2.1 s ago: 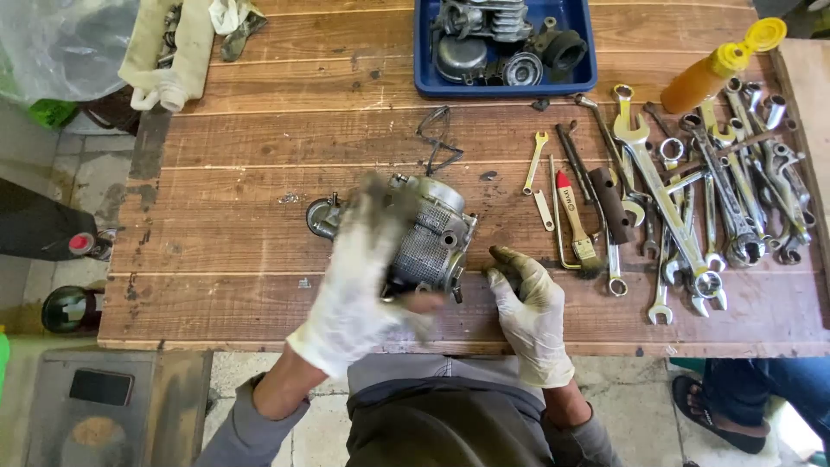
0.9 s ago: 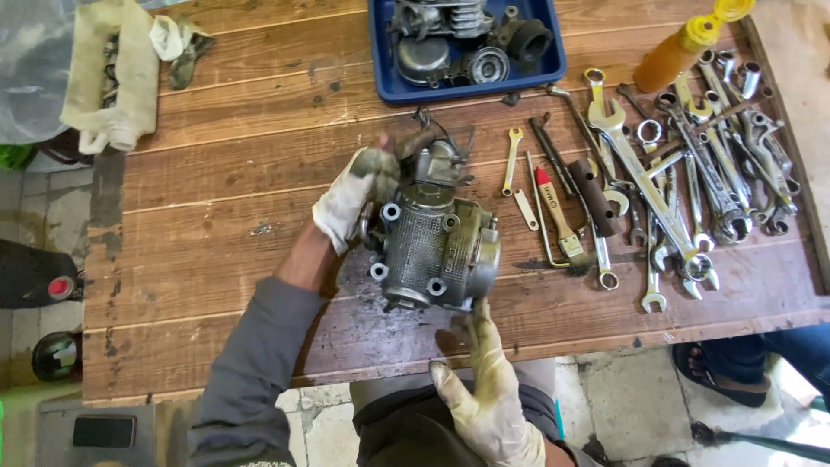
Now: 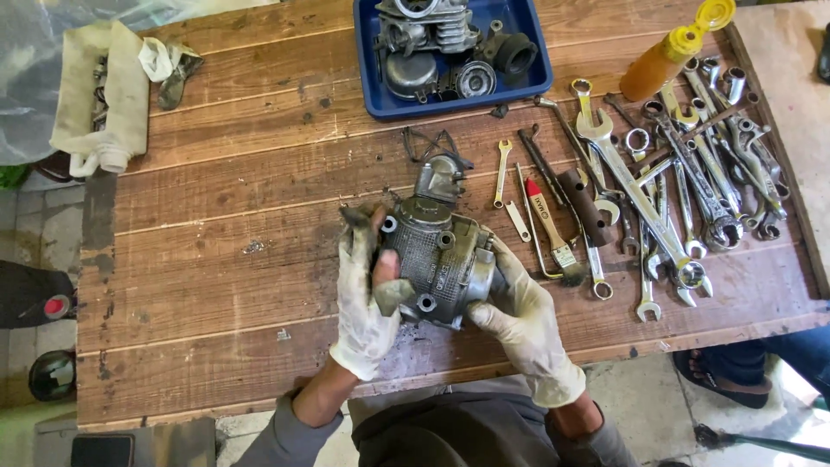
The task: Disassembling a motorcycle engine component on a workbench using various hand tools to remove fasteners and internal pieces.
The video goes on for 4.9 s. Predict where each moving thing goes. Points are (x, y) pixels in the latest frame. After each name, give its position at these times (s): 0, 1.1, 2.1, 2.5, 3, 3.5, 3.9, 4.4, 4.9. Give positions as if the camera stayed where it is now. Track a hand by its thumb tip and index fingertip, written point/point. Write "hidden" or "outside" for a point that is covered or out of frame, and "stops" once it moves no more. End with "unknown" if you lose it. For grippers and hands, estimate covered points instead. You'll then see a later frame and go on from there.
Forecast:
finned metal cylinder head with round cover: (434, 257) (391, 211) (400, 215) (400, 214) (403, 212) (397, 216) (393, 221) (379, 225) (379, 225)
long L-shaped hex key: (532, 224) (532, 224) (532, 224) (532, 224) (532, 224) (531, 219) (590, 192) (524, 234) (505, 211)
dark brown tubular socket wrench: (584, 208) (584, 208) (584, 208) (584, 208) (610, 179) (602, 199) stops
left hand: (402, 269)/(359, 212) (331, 174)/(360, 154) (401, 255)/(354, 167) (394, 246)/(354, 173) (401, 249)/(362, 175) (393, 249)/(357, 173) (393, 253)/(352, 172) (531, 335)/(525, 300) (467, 318)/(481, 260)
right hand: (461, 308)/(490, 231) (435, 258)/(476, 194) (484, 329)/(478, 281) (659, 261)/(666, 234) (622, 193)/(670, 158) (564, 270)/(565, 246) (635, 185)/(643, 182) (552, 185)/(556, 167) (515, 231)/(504, 204)

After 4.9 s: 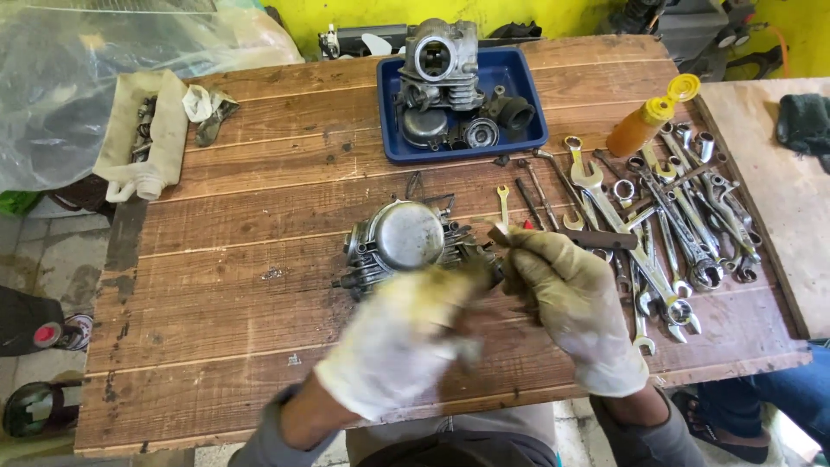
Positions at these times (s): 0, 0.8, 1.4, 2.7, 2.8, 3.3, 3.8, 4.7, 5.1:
long L-shaped hex key: (508, 246) (489, 247) (489, 252) (485, 164) (480, 174) (381, 159) (435, 259) (421, 232) (493, 226)
left hand: (478, 336)/(492, 283) (442, 266)/(416, 191) (438, 270)/(424, 198) (437, 277)/(429, 195) (438, 278)/(428, 196) (425, 287)/(429, 191) (406, 284)/(411, 204) (395, 286)/(394, 198) (399, 292)/(407, 206)
right hand: (519, 262)/(509, 239) (487, 242)/(484, 235) (486, 254)/(488, 243) (487, 180)/(472, 173) (483, 152)/(489, 125) (382, 181)/(352, 158) (375, 377)/(407, 360) (272, 315)/(333, 280) (532, 242)/(550, 256)

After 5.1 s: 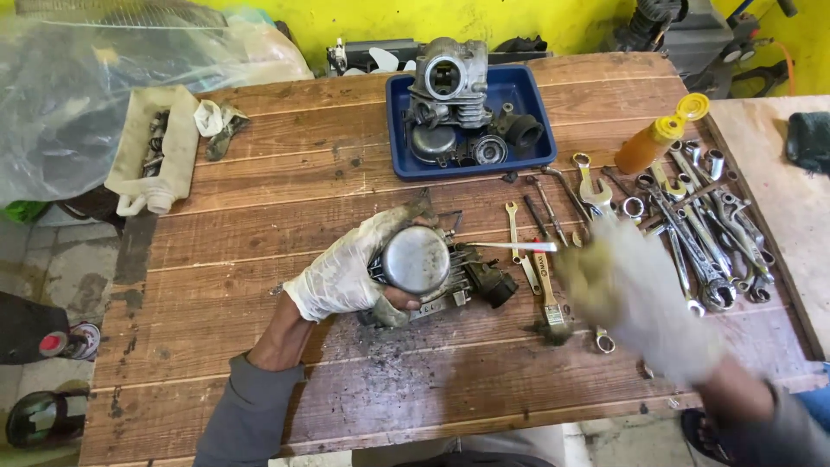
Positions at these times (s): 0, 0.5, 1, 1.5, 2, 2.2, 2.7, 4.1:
finned metal cylinder head with round cover: (423, 270) (431, 254) (424, 273) (423, 273) (420, 273) stops
long L-shaped hex key: (508, 245) (436, 256) (493, 295) (510, 269) (586, 243) (454, 275) (422, 290) (422, 295)
left hand: (413, 311)/(421, 224) (403, 287)/(415, 221) (423, 311)/(430, 227) (421, 311)/(427, 226) (410, 306)/(415, 215) (385, 300)/(384, 242) (369, 293)/(363, 260) (370, 288)/(368, 258)
right hand: (548, 263)/(565, 276) (313, 307)/(338, 317) (522, 393)/(492, 382) (536, 295)/(531, 273) (572, 273)/(570, 243) (489, 314)/(481, 288) (444, 316)/(439, 292) (446, 313)/(436, 293)

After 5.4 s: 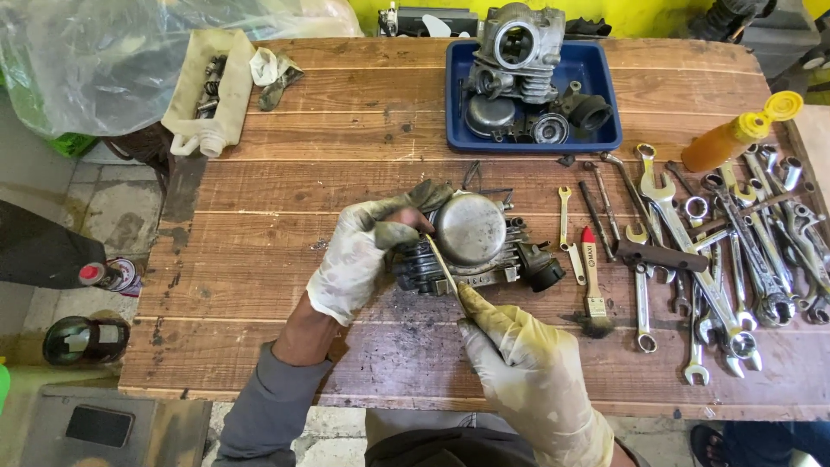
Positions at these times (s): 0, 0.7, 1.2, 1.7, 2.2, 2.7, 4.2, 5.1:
finned metal cylinder head with round cover: (469, 243) (466, 242) (467, 245) (469, 244) (471, 243) (470, 242) (472, 246) (512, 276)
long L-shaped hex key: (450, 279) (441, 286) (427, 334) (432, 325) (436, 291) (443, 265) (478, 272) (641, 188)
left hand: (417, 229)/(427, 224) (410, 219)/(424, 229) (437, 237)/(420, 222) (436, 233)/(433, 212) (437, 314)/(425, 206) (459, 282)/(424, 199) (471, 300)/(443, 196) (489, 240)/(483, 138)
right hand: (469, 332)/(467, 300) (442, 333)/(447, 294) (414, 339)/(418, 295) (422, 335)/(431, 273) (426, 332)/(432, 268) (448, 323)/(448, 265) (549, 325)/(500, 306) (560, 227)/(557, 211)

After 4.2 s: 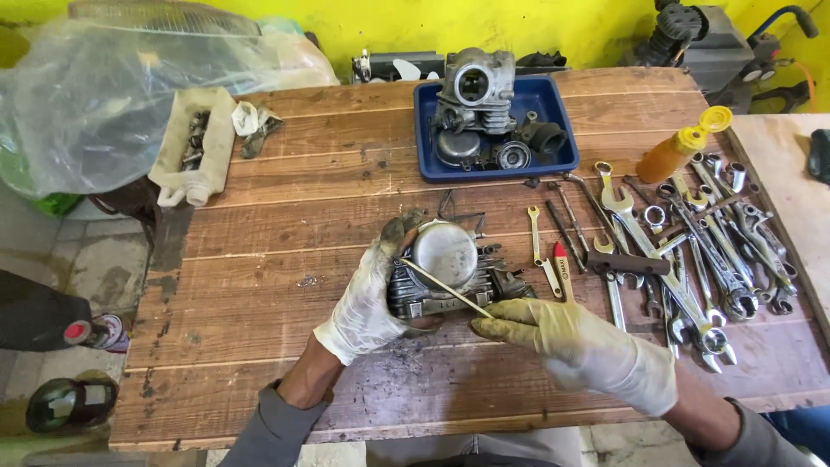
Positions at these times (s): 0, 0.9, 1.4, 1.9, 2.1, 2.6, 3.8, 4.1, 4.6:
finned metal cylinder head with round cover: (444, 269) (480, 292) stops
long L-shaped hex key: (454, 293) (584, 204) (582, 193) (583, 190) (580, 189) hidden (565, 219) (567, 221) (569, 200)
left hand: (448, 319)/(412, 226) (456, 262)/(438, 173) (558, 229)/(567, 177) (570, 232)/(570, 198) (563, 221)/(556, 193) (555, 255)/(568, 211) (532, 255)/(549, 132) (527, 259)/(542, 144) (535, 258)/(545, 147)
right hand: (524, 337)/(476, 323) (519, 245)/(515, 231) (500, 233)/(504, 216) (593, 228)/(599, 179) (578, 203)/(593, 162) (564, 231)/(569, 190) (538, 235)/(559, 193) (540, 225)/(559, 218) (536, 231)/(558, 204)

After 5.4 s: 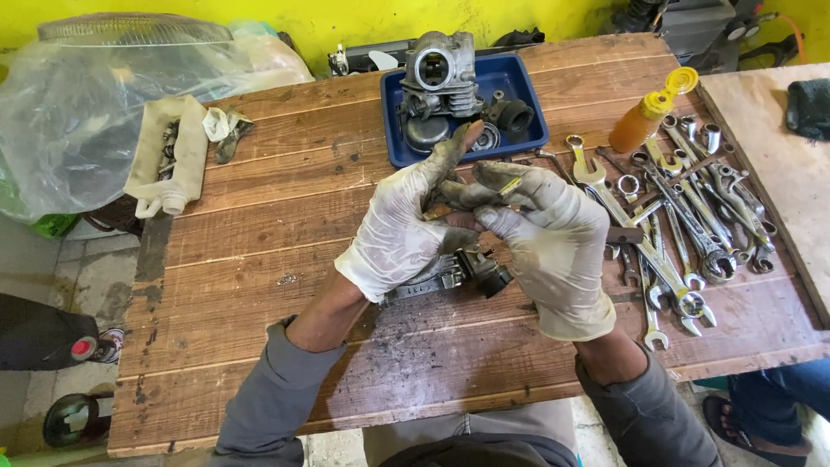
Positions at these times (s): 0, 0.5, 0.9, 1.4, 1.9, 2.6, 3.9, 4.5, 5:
long L-shaped hex key: (506, 189) (506, 204) (502, 195) (503, 188) (512, 187) (628, 225) (408, 215) (380, 219) hidden
left hand: (488, 234)/(474, 128) (495, 230)/(473, 128) (496, 223)/(477, 130) (497, 237)/(471, 124) (477, 236)/(476, 172) (376, 182)/(371, 125) (288, 211)/(297, 187) (302, 225)/(289, 163) (386, 224)/(386, 172)
right hand: (475, 212)/(488, 172) (467, 220)/(494, 158) (464, 220)/(497, 148) (474, 201)/(505, 137) (503, 206)/(499, 154) (598, 215)/(634, 168) (389, 232)/(398, 195) (369, 254)/(364, 219) (388, 232)/(362, 243)

